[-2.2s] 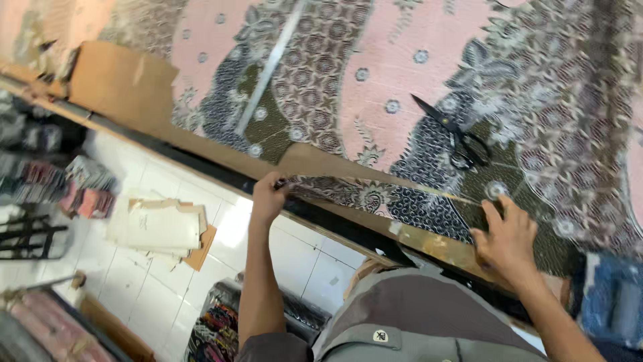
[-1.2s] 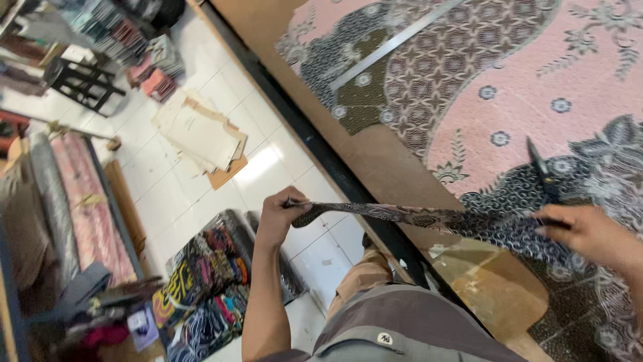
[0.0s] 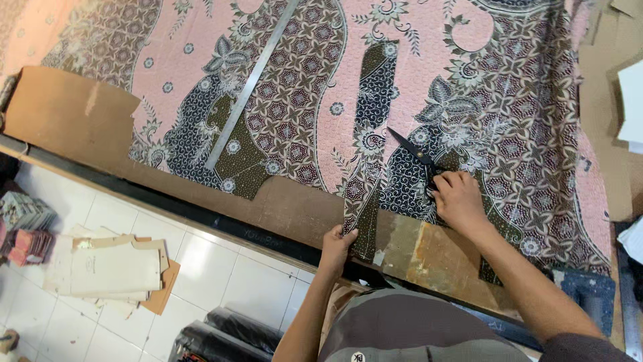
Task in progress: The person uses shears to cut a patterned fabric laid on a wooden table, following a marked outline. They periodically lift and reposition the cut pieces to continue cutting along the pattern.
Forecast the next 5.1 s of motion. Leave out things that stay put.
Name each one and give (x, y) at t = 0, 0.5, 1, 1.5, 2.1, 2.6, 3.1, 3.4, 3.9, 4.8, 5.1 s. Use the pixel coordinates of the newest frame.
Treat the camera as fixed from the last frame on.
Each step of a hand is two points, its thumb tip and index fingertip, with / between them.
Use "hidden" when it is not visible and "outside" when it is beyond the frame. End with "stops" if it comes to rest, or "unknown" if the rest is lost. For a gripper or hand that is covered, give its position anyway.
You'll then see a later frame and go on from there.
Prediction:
black tailor's shears: (426, 163) (435, 221) (410, 299) (389, 343) (375, 359) (375, 337) (375, 329) (376, 320) (374, 314) (375, 300) (372, 300)
long batik fabric strip: (369, 149) (370, 154) (377, 166) (375, 186) (388, 195) (385, 188) (385, 192) (381, 198) (381, 196) stops
left hand: (356, 231)/(358, 230) (360, 238)/(361, 234) (365, 245)/(368, 239) (373, 259)/(376, 253) (380, 263)/(376, 258) (381, 263)/(379, 257) (379, 260)/(377, 256) (375, 271)/(374, 267) (373, 273)/(374, 267) (370, 282)/(371, 277) (369, 282)/(370, 277)
right hand: (435, 195)/(435, 179) (431, 228)/(432, 219) (404, 301)/(406, 301) (381, 344)/(384, 348) (375, 351)/(374, 351) (371, 333)/(371, 339) (371, 334)/(371, 344) (372, 324)/(372, 332) (369, 322)/(369, 334) (371, 310)/(375, 321) (369, 311)/(374, 326)

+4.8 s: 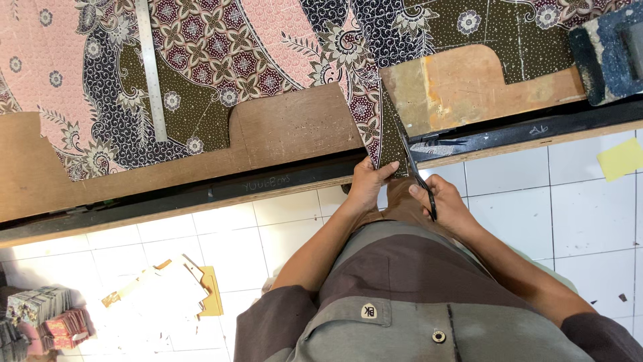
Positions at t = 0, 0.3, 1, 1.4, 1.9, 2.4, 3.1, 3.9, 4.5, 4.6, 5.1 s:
black tailor's shears: (414, 168) (413, 170) (410, 158) (410, 156) (411, 157) (411, 156) (412, 154) (408, 148) (403, 136) (403, 135) (399, 127)
long batik fabric strip: (357, 65) (355, 67) (358, 74) (360, 72) (362, 74) (363, 82) (360, 89) (369, 95) stops
left hand: (396, 163)/(394, 158) (395, 164)/(393, 160) (393, 167)/(391, 156) (388, 150)/(390, 148) (392, 157)/(393, 156) (386, 149)/(388, 147) (360, 122)/(352, 107) (376, 110)/(362, 78) stops
right hand: (412, 187)/(421, 196) (410, 190)/(422, 201) (409, 186)/(422, 195) (410, 185)/(422, 191) (412, 184)/(424, 193) (412, 182)/(423, 192) (413, 178)/(426, 187) (405, 174)/(423, 181) (400, 162)/(418, 169) (398, 160)/(417, 168) (394, 147)/(412, 158)

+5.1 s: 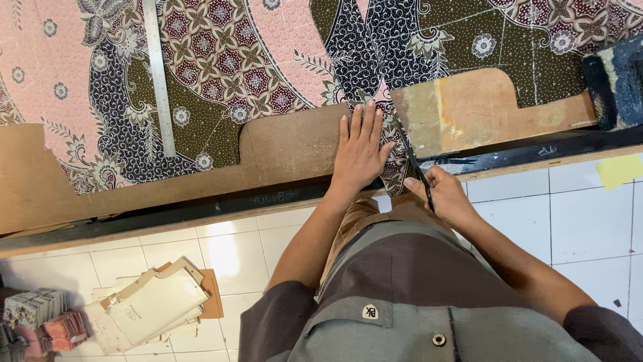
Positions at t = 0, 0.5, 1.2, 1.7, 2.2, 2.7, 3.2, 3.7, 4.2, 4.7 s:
black tailor's shears: (413, 160) (419, 164) (417, 168) (415, 170) (410, 165) (408, 155) (404, 149) (401, 141) (398, 131) (399, 124)
long batik fabric strip: (385, 123) (379, 114) (372, 123) (382, 139) (382, 141) (383, 143) (383, 151) (380, 142) stops
left hand: (392, 143)/(377, 110) (388, 168)/(385, 122) (393, 170)/(394, 144) (384, 149)/(379, 120) (382, 137)/(371, 102) (383, 137)/(372, 102) (383, 138)/(370, 102) (363, 91)/(358, 59) (360, 85)/(354, 53) (361, 83)/(354, 49)
right hand: (408, 181)/(425, 190) (421, 190)/(429, 198) (424, 190)/(434, 202) (418, 197)/(428, 202) (411, 192)/(422, 199) (403, 178)/(418, 184) (400, 170)/(414, 177) (400, 168)/(411, 174) (392, 150)/(407, 157) (397, 144)/(409, 154)

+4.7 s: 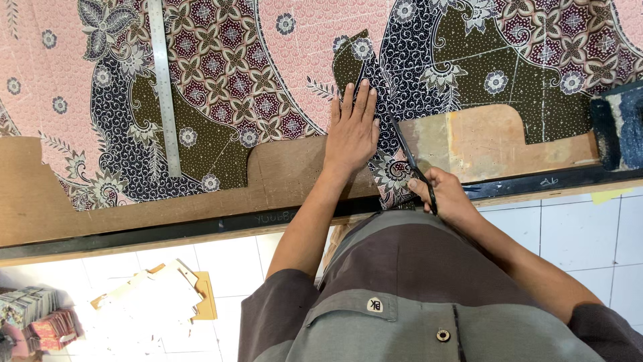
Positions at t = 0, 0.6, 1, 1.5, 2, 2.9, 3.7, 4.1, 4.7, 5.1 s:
black tailor's shears: (411, 161) (405, 143) (400, 133) (396, 119) (390, 106) (384, 95) (497, 79) stops
long batik fabric strip: (393, 173) (388, 168) (386, 165) (384, 162) (383, 156) (382, 156) (388, 145) (388, 145) (390, 160) (413, 161)
thin batik fabric offcut: hidden hidden hidden hidden hidden hidden (369, 58) (433, 187) (580, 118) (595, 44)
left hand: (377, 121)/(371, 88) (375, 119)/(368, 86) (375, 118)/(365, 84) (361, 93)/(351, 61) (360, 91)/(348, 60) (359, 93)/(347, 61) (374, 53)/(372, 41) (444, 171)/(446, 164) (383, 187)/(382, 190) (414, 187)/(413, 194)
right hand: (409, 181)/(420, 190) (402, 164)/(414, 174) (395, 151)/(406, 159) (394, 138)/(405, 146) (387, 124)/(401, 132) (378, 110)/(394, 117) (481, 115)/(509, 115) (433, 203)/(416, 184) (606, 143)/(604, 140) outside

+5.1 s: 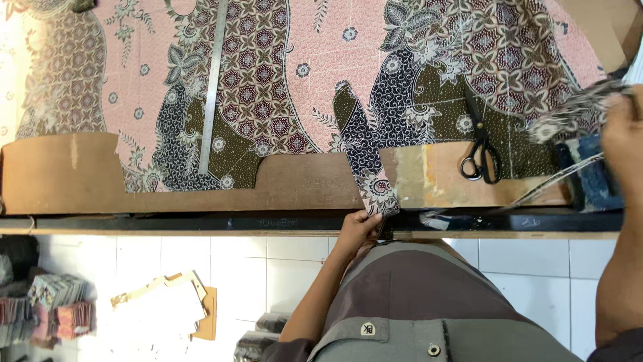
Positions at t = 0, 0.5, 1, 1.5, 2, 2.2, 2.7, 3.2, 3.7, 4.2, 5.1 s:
black tailor's shears: (479, 133) (479, 133) (479, 133) (479, 133) (479, 133) (479, 133) (479, 133) (442, 135) (338, 198) (275, 196) (265, 188)
long batik fabric strip: (378, 189) (405, 191) (350, 185) (307, 164) (240, 171) (207, 163) (195, 156) (165, 150) (162, 152) (151, 149) (149, 146)
thin batik fabric offcut: (575, 113) (520, 129) stops
left hand: (380, 215)/(380, 222) (403, 212)/(406, 199) (367, 209)/(368, 196) (308, 201)/(310, 199) (214, 183)/(211, 184) (187, 168)/(183, 170) (179, 152)/(181, 137) (231, 158)/(231, 150) (234, 164)/(234, 157) (229, 156)/(229, 148) (230, 156)/(233, 147)
right hand: (609, 109)/(616, 109) (419, 207)/(409, 187) (366, 198)/(358, 190) (345, 133)/(347, 133) (292, 164)/(294, 151) (307, 162)/(306, 155) (462, 167)/(470, 162) (428, 167)/(440, 162) (328, 209)/(328, 212) (262, 203)/(267, 212) (248, 194)/(256, 207)

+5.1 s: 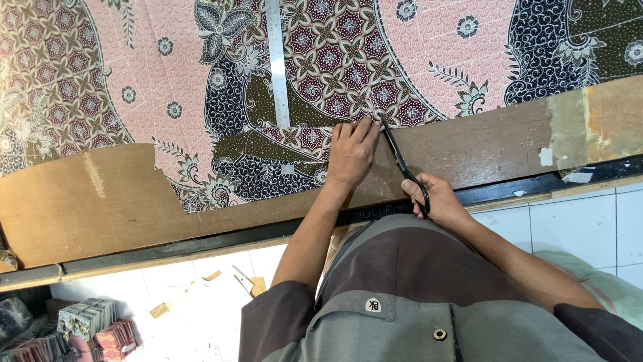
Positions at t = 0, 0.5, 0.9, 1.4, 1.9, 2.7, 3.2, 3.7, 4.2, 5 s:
black tailor's shears: (403, 167) (398, 154) (396, 142) (396, 131) (528, 155) outside outside outside outside outside
long batik fabric strip: (279, 146) (279, 143) (280, 144) (281, 144) (327, 147) (472, 84) stops
left hand: (372, 136)/(377, 122) (373, 136)/(378, 122) (374, 138)/(380, 121) (373, 136)/(378, 121) (388, 134)/(390, 124) outside outside outside outside outside
right hand: (403, 182)/(410, 195) (400, 172)/(405, 183) (394, 160)/(401, 171) (390, 150)/(398, 160) (463, 183)/(466, 192) outside outside outside outside outside

